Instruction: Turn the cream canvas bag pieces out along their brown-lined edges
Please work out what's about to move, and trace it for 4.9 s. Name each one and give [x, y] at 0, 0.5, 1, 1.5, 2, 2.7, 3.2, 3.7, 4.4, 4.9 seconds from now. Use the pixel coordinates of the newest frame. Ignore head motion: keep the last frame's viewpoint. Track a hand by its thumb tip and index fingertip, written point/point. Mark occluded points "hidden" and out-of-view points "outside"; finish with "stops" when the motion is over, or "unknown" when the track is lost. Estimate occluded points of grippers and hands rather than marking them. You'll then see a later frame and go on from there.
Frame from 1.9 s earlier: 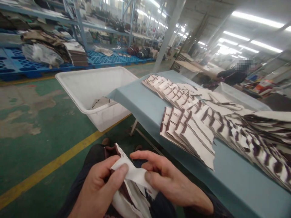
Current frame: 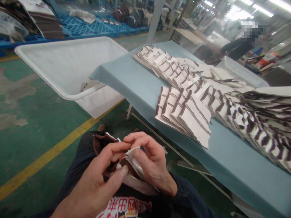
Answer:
white fabric strip: [135, 160] [134, 164] [127, 156] [124, 154] [123, 153] [125, 156] [125, 157] [126, 155] [127, 175] [121, 189]
cream canvas bag with brown lining: [125, 173] [122, 166] [117, 164] [113, 163] [111, 163] [110, 163] [108, 153] [111, 156] [117, 159] [118, 155]
left hand: [126, 159]/[127, 152] [121, 151]/[118, 160] [118, 148]/[116, 160] [116, 147]/[115, 159] [111, 148]/[113, 158] [115, 155]/[113, 155] [111, 155]/[112, 158] [110, 154]/[113, 158] [113, 153]/[117, 157] [110, 157]/[112, 168]
right hand: [128, 151]/[126, 155] [127, 154]/[129, 161] [121, 149]/[121, 154] [117, 148]/[115, 151] [116, 148]/[113, 151] [114, 147]/[112, 150] [114, 149]/[109, 151] [112, 150]/[115, 151] [120, 141]/[125, 141] [99, 167]/[130, 157]

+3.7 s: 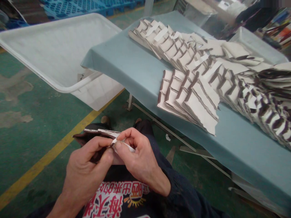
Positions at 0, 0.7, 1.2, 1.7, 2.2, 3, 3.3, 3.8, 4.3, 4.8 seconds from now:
white fabric strip: [127, 147] [129, 167] [123, 184] [125, 181] [122, 194] [127, 179] [125, 176] [123, 181] [125, 191] [125, 193]
cream canvas bag with brown lining: [111, 148] [117, 153] [117, 149] [116, 153] [116, 159] [119, 156] [117, 154] [115, 158] [113, 166] [112, 167]
left hand: [110, 147]/[114, 151] [111, 147]/[117, 151] [108, 152]/[112, 163] [113, 151]/[109, 155] [119, 160]/[101, 167] [115, 148]/[117, 153] [105, 149]/[119, 148] [104, 149]/[119, 152] [98, 154]/[110, 153] [106, 159]/[93, 168]
right hand: [112, 143]/[116, 144] [118, 134]/[125, 132] [95, 164]/[131, 150] [121, 147]/[127, 152] [109, 168]/[125, 162] [115, 152]/[125, 151] [112, 152]/[123, 151] [103, 151]/[123, 153] [117, 158]/[122, 160] [121, 157]/[120, 162]

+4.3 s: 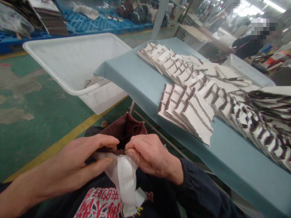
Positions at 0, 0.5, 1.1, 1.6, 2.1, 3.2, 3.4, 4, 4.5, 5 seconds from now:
white fabric strip: [127, 183] [127, 186] [126, 191] [126, 189] [128, 194] [121, 184] [127, 203] hidden hidden hidden
cream canvas bag with brown lining: [118, 160] [117, 162] [124, 155] [118, 164] [119, 162] [114, 157] [118, 155] [104, 164] [130, 175] [123, 171]
left hand: [106, 148]/[116, 149] [113, 153]/[99, 162] [114, 160]/[99, 182] [117, 162]/[110, 173] [115, 165]/[100, 180] [116, 147]/[94, 166] unknown
right hand: [123, 153]/[125, 157] [126, 152]/[124, 159] [117, 173]/[119, 174] [120, 163]/[118, 164] [115, 180]/[123, 175] [116, 155]/[113, 156] [111, 189]/[113, 182] [120, 154]/[130, 144] [106, 181]/[132, 152] [115, 153]/[129, 150]

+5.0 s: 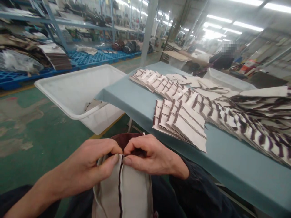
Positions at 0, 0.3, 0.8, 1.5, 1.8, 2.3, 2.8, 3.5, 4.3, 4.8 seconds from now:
cream canvas bag with brown lining: [124, 183] [119, 180] [119, 183] [117, 184] [116, 189] [115, 191] [115, 188] [113, 186] [113, 187] [113, 189]
left hand: [113, 151]/[114, 165] [116, 152]/[116, 167] [121, 160]/[112, 174] [113, 154]/[121, 162] [111, 155]/[114, 164] [111, 155]/[114, 163] [113, 153]/[109, 165] [110, 155]/[112, 165] [114, 154]/[108, 167] [112, 156]/[109, 164]
right hand: [116, 166]/[128, 164] [122, 157]/[128, 159] [121, 164]/[128, 162] [117, 164]/[125, 162] [118, 159]/[123, 159] [118, 161]/[124, 158] [111, 165]/[122, 160] [117, 154]/[116, 154] [119, 150]/[118, 157] [119, 152]/[118, 157]

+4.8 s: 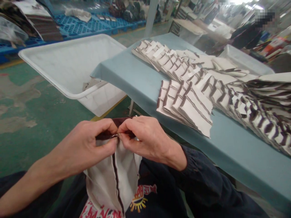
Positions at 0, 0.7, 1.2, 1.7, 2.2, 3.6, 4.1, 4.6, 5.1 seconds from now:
cream canvas bag with brown lining: [114, 170] [114, 168] [121, 168] [116, 170] [113, 170] [117, 165] [128, 164] [127, 165] [133, 163]
left hand: [111, 138]/[109, 145] [111, 131]/[110, 142] [105, 137]/[117, 149] [105, 139]/[121, 140] [111, 139]/[111, 145] unknown
right hand: [119, 134]/[118, 139] [118, 143]/[126, 140] [126, 149]/[127, 145] [120, 145]/[127, 144] [122, 147]/[125, 149] [120, 162]/[140, 145] [108, 174]/[130, 149] [108, 168]/[130, 142] [117, 157]/[134, 141]

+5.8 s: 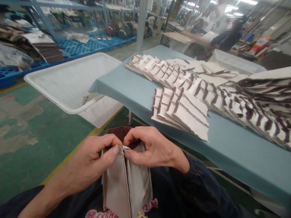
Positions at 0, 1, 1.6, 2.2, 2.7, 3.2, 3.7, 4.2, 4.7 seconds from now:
cream canvas bag with brown lining: [126, 177] [120, 180] [116, 181] [117, 182] [123, 180] [122, 180] [120, 184] [113, 185] [112, 185]
left hand: [117, 145]/[117, 159] [117, 154]/[111, 167] [115, 149]/[113, 160] [106, 148]/[109, 160] [92, 159]/[118, 158] [89, 161]/[119, 160] [103, 161]/[116, 158] [105, 152]/[97, 173] [101, 156]/[99, 169]
right hand: [123, 154]/[127, 153] [108, 161]/[125, 157] [116, 153]/[121, 155] [116, 155]/[122, 155] [115, 164]/[122, 161] [117, 164]/[122, 163] [95, 174]/[126, 164] [104, 174]/[119, 166] [114, 160]/[119, 163]

